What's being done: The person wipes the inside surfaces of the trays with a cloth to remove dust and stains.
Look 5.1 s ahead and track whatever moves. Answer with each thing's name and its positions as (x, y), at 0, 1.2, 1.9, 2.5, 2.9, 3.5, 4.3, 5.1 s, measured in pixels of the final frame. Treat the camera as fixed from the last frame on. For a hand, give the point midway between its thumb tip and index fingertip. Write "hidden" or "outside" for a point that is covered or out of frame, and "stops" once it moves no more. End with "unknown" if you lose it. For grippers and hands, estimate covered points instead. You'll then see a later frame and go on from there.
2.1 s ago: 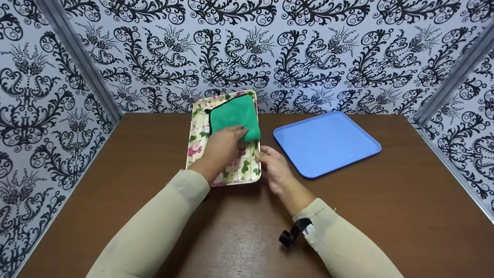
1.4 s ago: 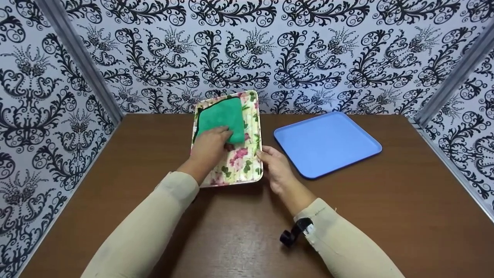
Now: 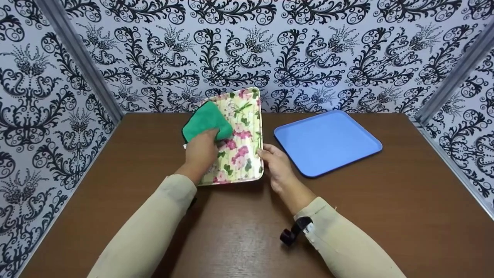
green cloth: (207, 124) (235, 125) (234, 129) (221, 126) (208, 125) (209, 127) (222, 129) (235, 132)
left hand: (217, 138) (245, 144) (243, 150) (232, 145) (218, 144) (218, 142) (235, 144) (248, 151)

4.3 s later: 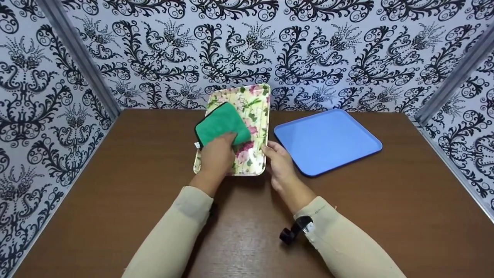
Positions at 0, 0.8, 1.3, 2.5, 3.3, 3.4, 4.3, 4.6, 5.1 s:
green cloth: (222, 127) (235, 130) (236, 131) (207, 126) (219, 130) (221, 131) (243, 138) (244, 139) (238, 141)
left hand: (235, 142) (248, 149) (249, 152) (218, 141) (232, 147) (234, 147) (252, 156) (254, 158) (248, 160)

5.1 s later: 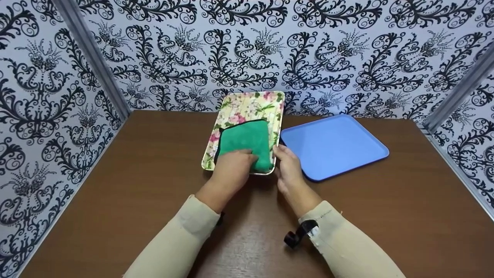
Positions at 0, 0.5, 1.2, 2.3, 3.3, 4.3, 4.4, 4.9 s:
green cloth: (245, 144) (233, 140) (222, 139) (242, 147) (238, 153) (198, 147) (196, 145) (195, 132)
left hand: (253, 163) (245, 160) (235, 158) (250, 167) (246, 172) (208, 164) (205, 160) (189, 135)

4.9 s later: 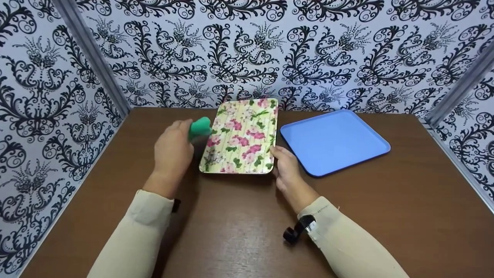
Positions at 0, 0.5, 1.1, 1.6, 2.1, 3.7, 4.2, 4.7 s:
green cloth: (194, 129) (209, 122) (228, 119) (234, 123) (235, 124) (240, 129) stops
left hand: (189, 131) (201, 122) (218, 119) (224, 124) (225, 124) (230, 130) stops
right hand: (270, 149) (263, 152) (262, 156) (267, 162) (273, 153) (373, 156) stops

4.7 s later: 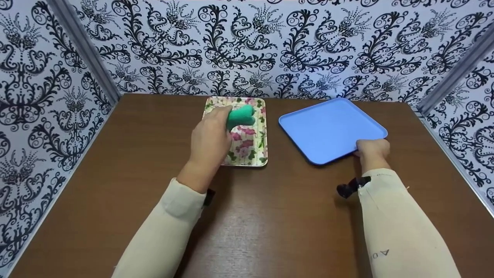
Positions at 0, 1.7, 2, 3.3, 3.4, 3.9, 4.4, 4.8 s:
green cloth: (239, 117) (238, 118) (235, 114) (251, 123) (251, 124) (250, 128) (259, 135) (268, 141)
blue tray: (333, 130) (325, 127) (312, 133) (302, 130) (302, 130) (300, 130) (297, 130) (294, 130)
left hand: (228, 119) (229, 119) (224, 114) (257, 137) (257, 138) (263, 144) (275, 151) (284, 157)
right hand: (368, 146) (361, 137) (351, 135) (340, 133) (340, 133) (337, 132) (333, 133) (330, 133)

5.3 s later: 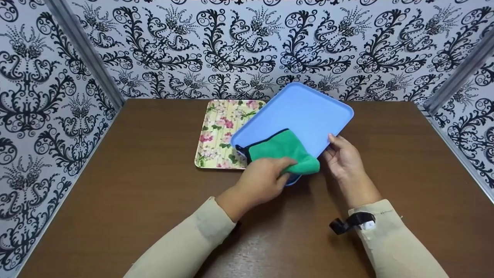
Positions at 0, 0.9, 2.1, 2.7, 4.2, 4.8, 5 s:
green cloth: (281, 152) (277, 153) (253, 120) (267, 126) (286, 135) (260, 118) (258, 116)
blue tray: (292, 133) (291, 132) (288, 135) (285, 138) (283, 140) stops
left hand: (295, 170) (282, 173) (261, 135) (277, 139) (291, 154) (267, 136) (266, 130)
right hand: (330, 136) (328, 136) (326, 138) (324, 138) (322, 139) stops

